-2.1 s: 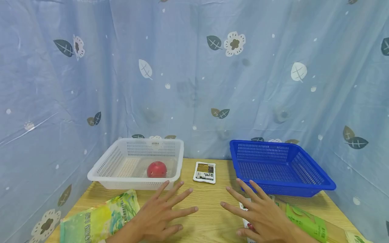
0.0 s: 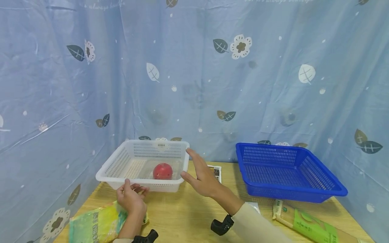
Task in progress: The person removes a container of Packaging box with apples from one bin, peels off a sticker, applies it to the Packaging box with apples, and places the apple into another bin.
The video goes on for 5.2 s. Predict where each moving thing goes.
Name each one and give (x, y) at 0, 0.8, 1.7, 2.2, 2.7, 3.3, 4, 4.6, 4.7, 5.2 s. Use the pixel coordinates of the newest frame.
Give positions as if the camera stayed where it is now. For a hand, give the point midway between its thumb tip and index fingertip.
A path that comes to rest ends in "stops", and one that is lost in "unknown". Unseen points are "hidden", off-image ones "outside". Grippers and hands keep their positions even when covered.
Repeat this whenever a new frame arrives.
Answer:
clear plastic box with red apple: (162, 171) (162, 171) (162, 171) (160, 170) (159, 169) (156, 169) (157, 163) (165, 157) (166, 157) (176, 159)
left hand: (127, 182) (127, 181) (127, 181) (127, 181) (129, 180) (129, 180) (125, 180) (122, 181) (121, 181) (118, 182)
right hand: (184, 161) (178, 152) (165, 160) (169, 166) (171, 165) (167, 160) (170, 151) (181, 147) (183, 148) (196, 152)

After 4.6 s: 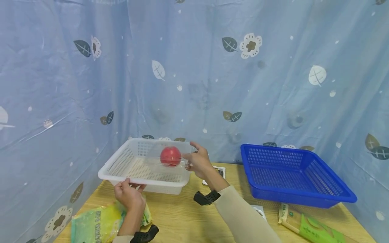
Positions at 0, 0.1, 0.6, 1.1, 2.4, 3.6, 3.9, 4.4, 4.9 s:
clear plastic box with red apple: (170, 157) (171, 157) (181, 160) (198, 168) (212, 199) (217, 212) stops
left hand: (126, 180) (125, 180) (122, 180) (122, 180) (122, 180) (132, 183) (142, 190) (175, 198) (187, 198)
right hand: (187, 147) (189, 148) (202, 153) (218, 162) (233, 191) (241, 200) (252, 198) (256, 210) (258, 214)

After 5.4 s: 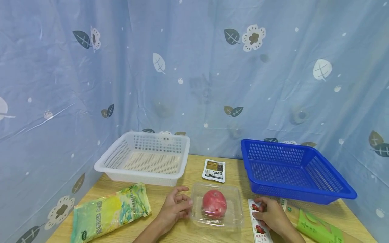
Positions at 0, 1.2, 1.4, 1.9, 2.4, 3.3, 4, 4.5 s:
white sticker with fruit picture: (255, 211) (255, 211) (256, 211) (257, 209) (258, 205) (242, 194) (220, 197) (216, 199)
right hand: (255, 210) (257, 213) (258, 211) (258, 206) (256, 200) (240, 190) (218, 195) (214, 199)

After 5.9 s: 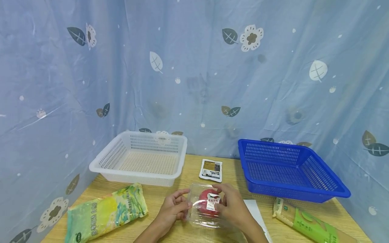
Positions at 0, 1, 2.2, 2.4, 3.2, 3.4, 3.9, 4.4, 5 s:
clear plastic box with red apple: (210, 205) (210, 205) (212, 206) (212, 206) (212, 204) (211, 199) (220, 179) (247, 164) (268, 159)
white sticker with fruit picture: (213, 201) (213, 200) (213, 200) (213, 200) (211, 196) (211, 193) (219, 172) (245, 156) (266, 152)
left hand: (191, 199) (191, 199) (191, 198) (191, 199) (190, 198) (188, 195) (196, 175) (222, 158) (247, 153)
right hand: (216, 197) (221, 186) (290, 175) (300, 182) (309, 191) stops

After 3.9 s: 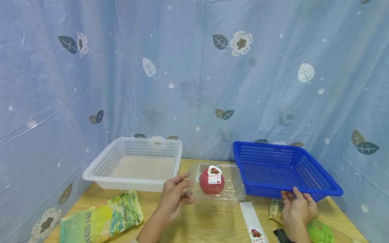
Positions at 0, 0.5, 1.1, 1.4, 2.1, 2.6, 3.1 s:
clear plastic box with red apple: (216, 182) (242, 166) (262, 161) (266, 164) (265, 171) (266, 174) (267, 175)
white sticker with fruit picture: (215, 175) (240, 158) (261, 153) (266, 157) (269, 168) (267, 170) (267, 172)
left hand: (192, 179) (217, 161) (242, 155) (249, 157) (256, 167) (250, 164) (240, 167)

